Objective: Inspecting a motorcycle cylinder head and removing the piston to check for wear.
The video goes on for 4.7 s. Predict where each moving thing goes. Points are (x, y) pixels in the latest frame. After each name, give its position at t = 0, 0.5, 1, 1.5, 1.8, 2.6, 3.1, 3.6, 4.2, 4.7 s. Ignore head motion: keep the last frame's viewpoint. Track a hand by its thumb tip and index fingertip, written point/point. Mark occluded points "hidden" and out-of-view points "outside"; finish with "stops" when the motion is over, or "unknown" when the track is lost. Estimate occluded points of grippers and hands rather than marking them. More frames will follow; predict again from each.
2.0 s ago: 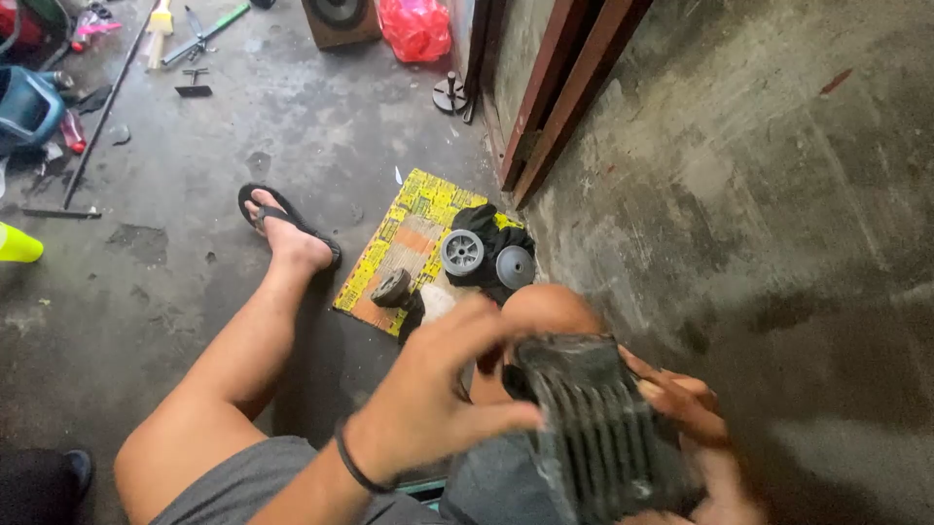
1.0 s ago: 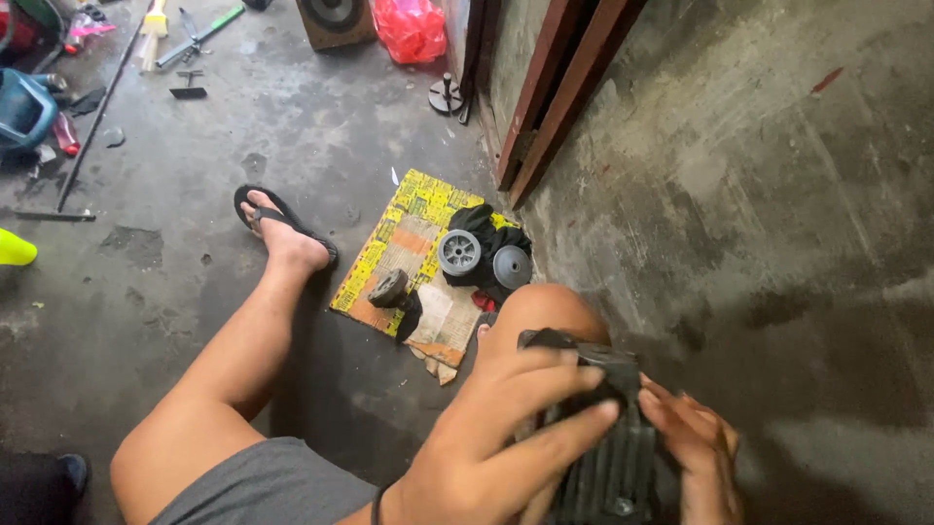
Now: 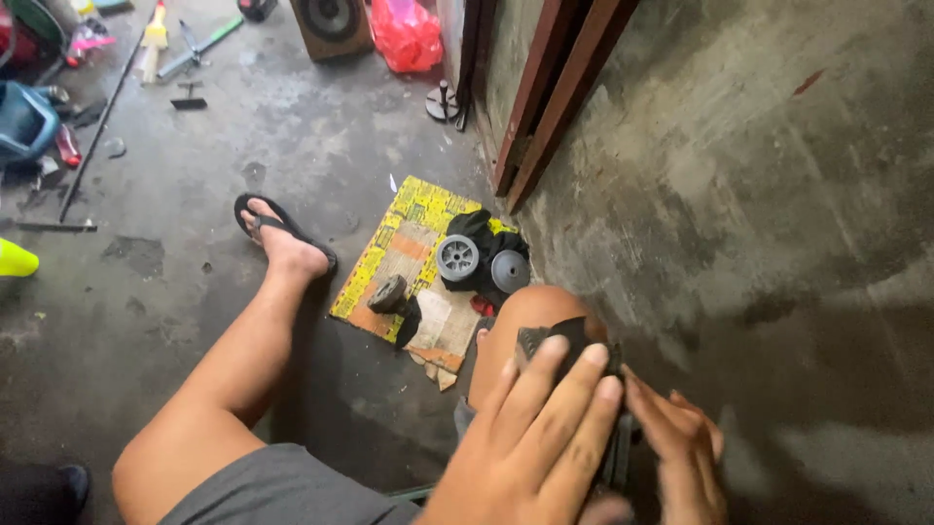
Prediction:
finned metal engine cylinder: (584, 423) (545, 405) (601, 386) (601, 410) (602, 408) (599, 407) (592, 398) (613, 404) (583, 394) (584, 393)
small black cloth: (562, 341) (504, 332) (555, 358) (572, 389) (582, 394) (582, 382) (577, 401) (589, 364) (550, 390) (496, 357)
left hand: (638, 502)/(615, 387) (550, 457)/(516, 357) (596, 430)/(571, 359) (586, 454)/(577, 408) (576, 465)/(581, 414) (576, 452)/(580, 401) (587, 466)/(567, 436) (563, 434)/(594, 376) (553, 438)/(560, 417) (498, 408)/(501, 374)
right hand: (622, 460)/(625, 386) (544, 460)/(572, 340) (585, 400)/(655, 390) (587, 472)/(617, 385) (590, 483)/(634, 396) (585, 462)/(628, 384) (577, 463)/(632, 371) (573, 449)/(670, 364) (553, 455)/(615, 370) (570, 443)/(626, 363)

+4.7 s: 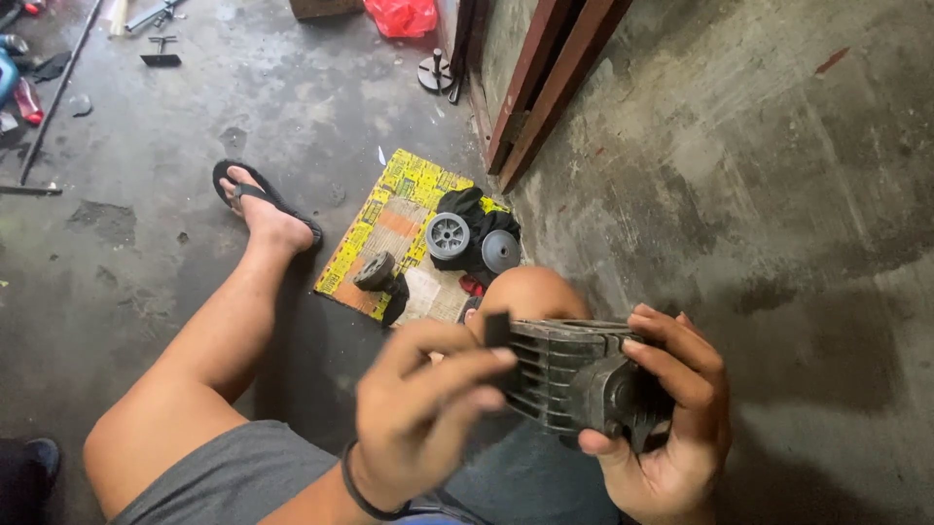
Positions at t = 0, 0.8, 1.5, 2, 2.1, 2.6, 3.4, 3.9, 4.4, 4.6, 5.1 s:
finned metal engine cylinder: (587, 379) (586, 377) (578, 378) (580, 387) (585, 384) (573, 383) (574, 385) (565, 378) (581, 372) (582, 367) (593, 367)
small black cloth: (498, 341) (584, 352) (481, 293) (565, 332) (570, 330) (564, 334) (537, 333) (546, 329) (526, 322) (526, 320) (508, 315)
left hand: (499, 394)/(503, 358) (553, 410)/(576, 370) (463, 346)/(464, 307) (527, 384)/(554, 359) (549, 387)/(572, 353) (535, 381)/(555, 352) (512, 369)/(522, 343) (502, 373)/(529, 344) (480, 346)/(500, 336) (483, 346)/(501, 337) (488, 362)/(499, 340)
right hand: (572, 430)/(631, 349) (576, 430)/(632, 347) (575, 421)/(632, 342) (549, 431)/(603, 350) (552, 429)/(612, 344) (541, 422)/(601, 344) (558, 421)/(614, 345) (539, 417)/(595, 343) (597, 412)/(645, 337) (605, 414)/(650, 337) (637, 401)/(674, 326)

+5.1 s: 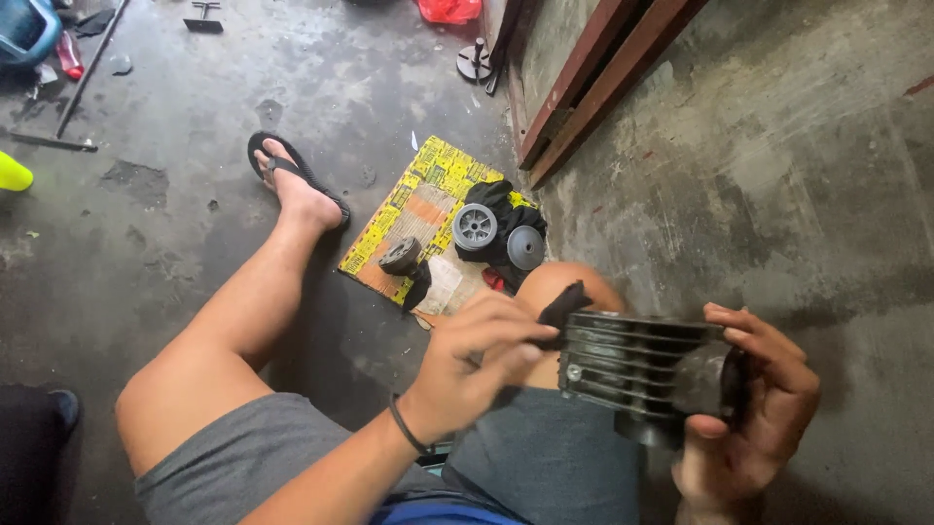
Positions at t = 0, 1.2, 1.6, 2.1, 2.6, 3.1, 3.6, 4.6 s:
finned metal engine cylinder: (649, 373) (659, 378) (660, 373) (658, 379) (648, 381) (622, 391) (613, 390) (612, 387)
small black cloth: (562, 312) (634, 332) (631, 318) (632, 332) (659, 363) (607, 381) (614, 362) (620, 316)
left hand: (537, 357)/(550, 336) (595, 391)/(613, 374) (637, 409)/(654, 392) (635, 413)/(646, 378) (666, 422)/(690, 347) (608, 382)/(653, 324) (610, 375)/(642, 332) (597, 432)/(627, 328)
right hand: (699, 413)/(739, 341) (664, 423)/(717, 348) (626, 385)/(695, 347) (635, 423)/(696, 350) (610, 463)/(703, 333) (573, 447)/(661, 363) (584, 438)/(643, 353) (661, 429)/(646, 382)

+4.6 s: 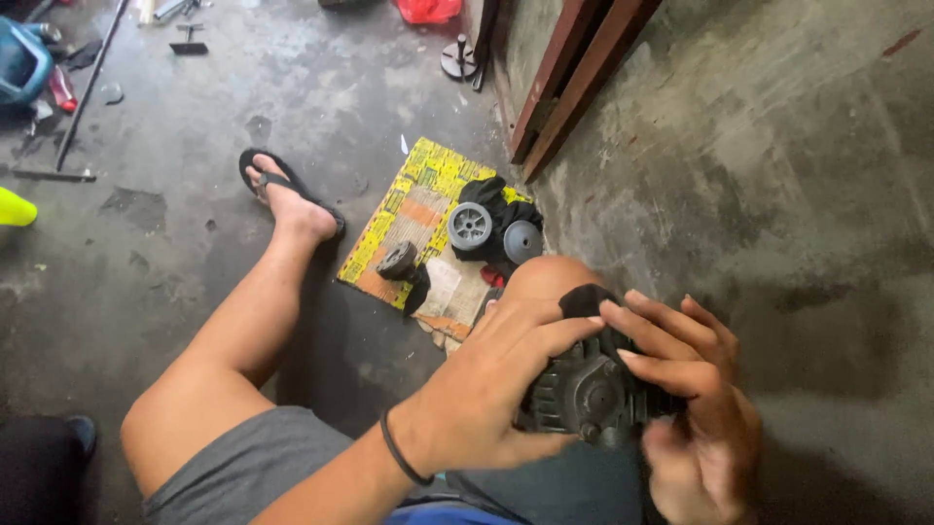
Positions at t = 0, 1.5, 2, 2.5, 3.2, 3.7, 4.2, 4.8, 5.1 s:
finned metal engine cylinder: (587, 382) (593, 380) (582, 370) (584, 363) (505, 321) (528, 318) (577, 386) (578, 387) (602, 380)
small black cloth: (591, 309) (609, 318) (612, 317) (615, 319) (516, 271) (634, 309) (608, 360) (670, 372) (578, 376)
left hand: (577, 428)/(594, 321) (603, 432)/(589, 313) (598, 430)/(581, 311) (604, 417)/(588, 300) (511, 355)/(475, 262) (519, 357)/(492, 258) (557, 438)/(542, 324) (577, 462)/(543, 338) (615, 460)/(575, 336)
right hand: (637, 421)/(620, 374) (625, 404)/(617, 346) (645, 398)/(633, 361) (617, 367)/(629, 350) (549, 308)/(543, 291) (620, 319)/(630, 308) (627, 396)/(619, 366) (666, 401)/(702, 399) (570, 446)/(582, 405)

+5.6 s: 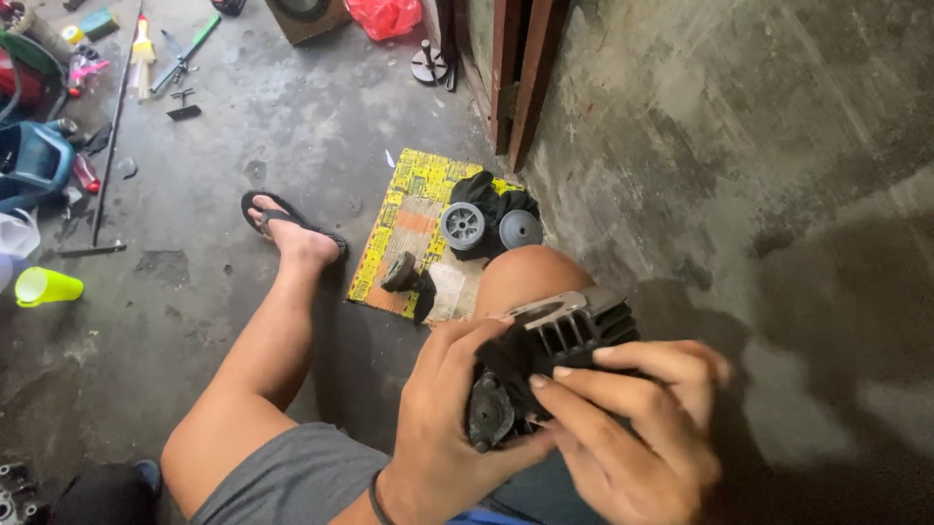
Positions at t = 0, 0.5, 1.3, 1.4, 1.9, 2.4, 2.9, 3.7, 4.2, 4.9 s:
finned metal engine cylinder: (543, 365) (529, 362) (536, 361) (534, 360) (535, 368) (531, 364) (507, 372) (528, 358) (539, 362) (549, 341)
small black cloth: (514, 362) (513, 365) (598, 378) (595, 375) (624, 346) (621, 374) (611, 323) (621, 294) (631, 301) (641, 306)
left hand: (558, 435)/(511, 328) (546, 429)/(499, 324) (541, 423)/(500, 323) (545, 419)/(500, 326) (551, 431)/(494, 321) (546, 432)/(491, 319) (503, 435)/(453, 329) (535, 423)/(481, 313) (545, 429)/(490, 321) (535, 409)/(490, 295)
right hand: (539, 412)/(532, 389) (538, 399)/(539, 382) (527, 407)/(501, 376) (527, 408)/(503, 380) (640, 352)/(609, 301) (599, 385)/(600, 356) (604, 329)/(608, 311) (614, 308)/(615, 282) (622, 317)/(623, 289) (648, 306)/(676, 288)

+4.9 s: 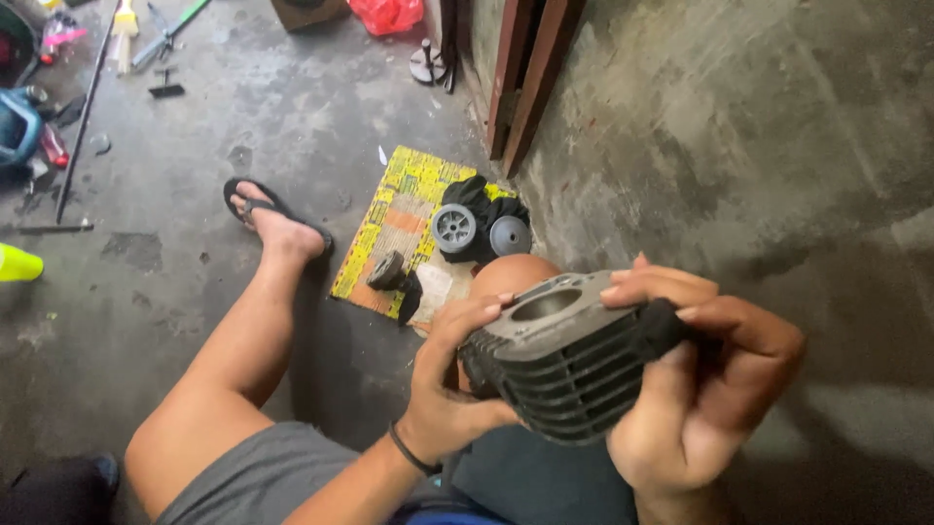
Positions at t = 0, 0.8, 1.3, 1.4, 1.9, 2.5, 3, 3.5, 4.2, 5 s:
finned metal engine cylinder: (562, 357) (545, 363) (531, 343) (528, 345) (502, 320) (518, 382) (525, 371) (518, 369) (520, 364) (515, 357)
small black cloth: (660, 330) (636, 378) (621, 318) (627, 323) (649, 349) (610, 346) (573, 340) (659, 308) (597, 363) (583, 387)
left hand: (540, 423)/(501, 307) (561, 445)/(506, 329) (543, 420)/(477, 299) (543, 424)/(474, 300) (465, 321)/(450, 267) (480, 331)/(491, 310) (492, 335)/(491, 303) (474, 322)/(485, 297) (476, 313)/(489, 294) (465, 305)/(476, 304)
right hand: (665, 330)/(697, 315) (658, 386)/(667, 374) (637, 320)/(645, 297) (642, 322)/(632, 280) (650, 342)/(696, 321) (608, 367)/(622, 340) (577, 378)/(554, 344) (671, 330)/(682, 310) (578, 382)/(594, 352) (592, 416)/(579, 387)

